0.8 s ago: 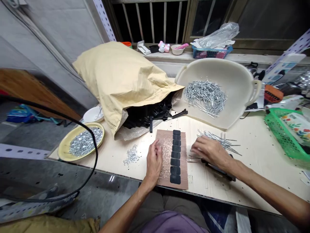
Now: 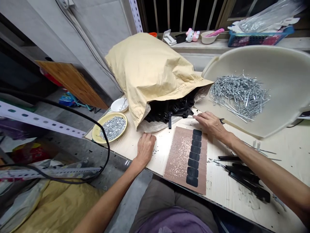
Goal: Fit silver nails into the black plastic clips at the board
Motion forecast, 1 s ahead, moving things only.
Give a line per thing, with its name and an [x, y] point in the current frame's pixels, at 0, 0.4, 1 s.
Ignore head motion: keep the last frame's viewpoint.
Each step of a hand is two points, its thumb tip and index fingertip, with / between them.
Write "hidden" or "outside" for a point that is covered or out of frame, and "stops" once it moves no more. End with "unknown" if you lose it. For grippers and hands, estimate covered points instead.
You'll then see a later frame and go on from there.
long black plastic clip: [212, 120] [237, 160] [237, 160]
left hand: [154, 140]/[155, 141] [177, 139]/[177, 141] [186, 143]/[186, 143]
right hand: [199, 120]/[193, 118] [190, 151]/[181, 143] [196, 152]/[187, 144]

